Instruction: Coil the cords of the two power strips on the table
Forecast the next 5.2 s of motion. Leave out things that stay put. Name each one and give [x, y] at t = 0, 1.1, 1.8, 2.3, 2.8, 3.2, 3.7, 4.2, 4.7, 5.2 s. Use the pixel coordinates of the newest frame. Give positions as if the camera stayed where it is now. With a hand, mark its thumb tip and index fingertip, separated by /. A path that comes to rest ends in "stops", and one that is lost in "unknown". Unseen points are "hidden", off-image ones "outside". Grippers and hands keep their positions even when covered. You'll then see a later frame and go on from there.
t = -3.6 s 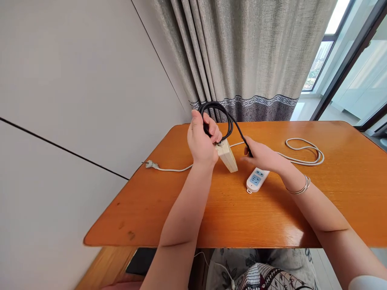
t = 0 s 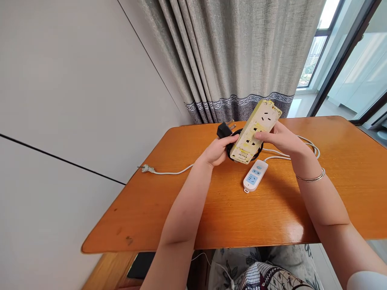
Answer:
cream power strip with black cord: [255, 132] [309, 118] [323, 125] [329, 129] [330, 133] stops
white and blue power strip with white cord: [255, 176] [255, 176] [255, 176] [255, 176] [255, 176] [255, 176] [247, 186] [227, 163] [221, 156] [231, 164]
left hand: [242, 136]/[244, 137] [248, 152]/[247, 152] [247, 153]/[248, 154] [247, 153]/[248, 154] [248, 153]/[249, 155] [252, 153]/[252, 156] [266, 161]/[263, 163] [230, 125]/[229, 136] [209, 117]/[220, 122] [235, 129]/[244, 131]
right hand: [252, 134]/[248, 126] [310, 116]/[316, 116] unknown

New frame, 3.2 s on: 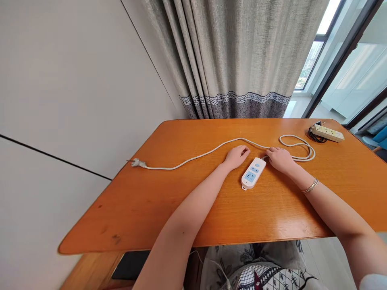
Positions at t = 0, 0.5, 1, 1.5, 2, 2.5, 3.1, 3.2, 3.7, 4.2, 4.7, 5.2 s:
white and blue power strip with white cord: [253, 172] [244, 184] [225, 160] [221, 153] [231, 160] [244, 173] [246, 171] [244, 171] [245, 175] [244, 169] [241, 159] [235, 151]
left hand: [249, 151]/[249, 154] [264, 159]/[261, 162] [230, 121]/[229, 132] [209, 111]/[220, 118] [236, 126]/[245, 128] [250, 130]/[250, 146] [247, 136]/[251, 144] [248, 134]/[252, 144] [251, 135]/[253, 147] [234, 128]/[239, 136] [208, 115]/[212, 126] [195, 110]/[199, 121]
right hand: [269, 157]/[265, 157] [262, 155]/[260, 151] [268, 149]/[266, 145] [263, 142]/[258, 135] [248, 144]/[244, 139] [247, 132]/[247, 130] [253, 123]/[250, 131] [252, 124]/[249, 130] [247, 132]/[245, 135] [247, 130]/[245, 140] [245, 137]/[249, 147] [264, 122]/[269, 130]

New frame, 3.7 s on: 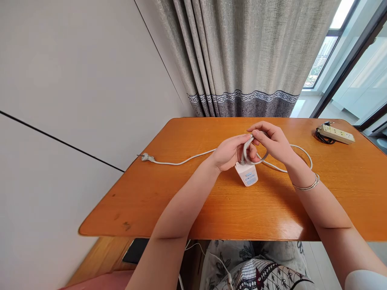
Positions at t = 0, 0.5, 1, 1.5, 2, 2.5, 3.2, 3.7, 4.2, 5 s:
white and blue power strip with white cord: [247, 173] [246, 167] [243, 157] [238, 149] [231, 145] [237, 148] [246, 170] [246, 170] [247, 169] [251, 170]
left hand: [254, 133]/[255, 145] [237, 126]/[242, 134] [212, 113]/[215, 124] [200, 108]/[203, 118] [206, 104]/[215, 122] [228, 111]/[233, 130] [248, 128]/[250, 149] [257, 139]/[251, 140] [256, 141]/[253, 132] [248, 123]/[246, 136]
right hand: [250, 131]/[248, 134] [250, 129]/[248, 138] [248, 135]/[252, 145] [269, 121]/[273, 129] [261, 135]/[258, 138] [250, 157]/[235, 153] [248, 140]/[248, 136] [253, 133]/[249, 134] [259, 127]/[255, 133] [259, 140]/[254, 142]

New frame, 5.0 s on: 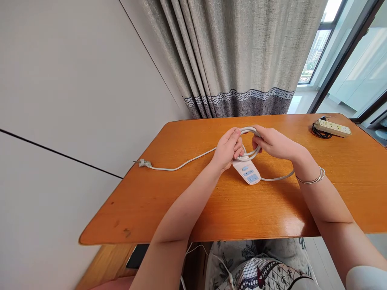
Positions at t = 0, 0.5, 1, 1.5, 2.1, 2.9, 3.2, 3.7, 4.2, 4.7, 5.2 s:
white and blue power strip with white cord: [247, 170] [247, 169] [248, 169] [246, 171] [246, 170] [245, 168] [244, 156] [222, 140] [217, 140] [232, 147] [244, 155]
left hand: [242, 123]/[241, 136] [253, 149]/[250, 121] [247, 135]/[248, 120] [231, 125]/[242, 131] [233, 124]/[243, 126] [231, 114]/[234, 141] [205, 105]/[214, 129] [161, 110]/[183, 127] [165, 115]/[186, 126] [222, 116]/[226, 138] [249, 130]/[243, 157]
right hand: [254, 139]/[250, 141] [255, 128]/[249, 130] [255, 127]/[247, 127] [249, 134]/[241, 132] [248, 127]/[241, 134] [251, 126]/[241, 124] [248, 136]/[241, 124] [251, 146]/[247, 126] [240, 157]/[227, 149] [236, 158]/[231, 160] [244, 145]/[251, 137]

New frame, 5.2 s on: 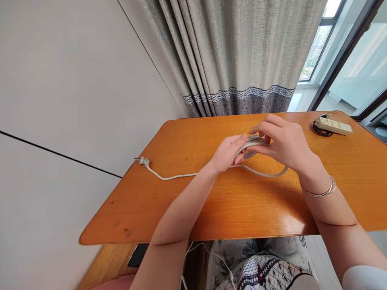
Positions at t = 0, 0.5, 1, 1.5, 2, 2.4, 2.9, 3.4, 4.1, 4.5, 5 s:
white and blue power strip with white cord: [245, 153] [246, 159] [233, 141] [221, 140] [224, 140] [243, 144] [239, 163] [248, 159] [221, 141] [208, 134] [192, 123]
left hand: [250, 128]/[244, 155] [210, 115]/[214, 138] [173, 113]/[181, 126] [160, 116]/[188, 130] [203, 115]/[219, 138] [243, 122]/[239, 148] [247, 126]/[237, 154] [201, 108]/[211, 133] [155, 111]/[186, 126] [126, 118]/[179, 132] [176, 121]/[192, 132]
right hand: [245, 143]/[251, 136] [267, 116]/[267, 117] [252, 125]/[249, 122] [237, 154]/[233, 138] [235, 166]/[232, 163] [235, 157]/[243, 155] [258, 145]/[262, 140] [249, 135]/[245, 132] [239, 168]/[224, 152] [234, 178]/[223, 159] [239, 162]/[226, 158]

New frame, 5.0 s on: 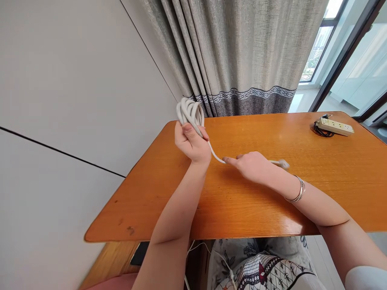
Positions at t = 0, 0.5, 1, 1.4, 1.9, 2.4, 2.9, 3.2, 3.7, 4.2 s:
white and blue power strip with white cord: [195, 123] [236, 139] [240, 161] [247, 163] [233, 150] [222, 139] [234, 136] [243, 132] [242, 140] [241, 151]
left hand: [180, 122]/[195, 133] [228, 120]/[231, 140] [240, 126]/[247, 148] [219, 112]/[230, 144] [189, 108]/[211, 132] [197, 129]/[216, 142] [129, 122]/[192, 143] [147, 114]/[194, 138] [149, 119]/[193, 136] [154, 106]/[188, 130]
right hand: [241, 162]/[227, 159] [237, 156]/[232, 150] [249, 136]/[243, 119] [258, 120]/[248, 118] [245, 149]/[242, 128] [233, 139]/[233, 138] [229, 139]/[219, 156] [233, 136]/[231, 140] [233, 141]/[233, 139] [227, 159]/[232, 147]

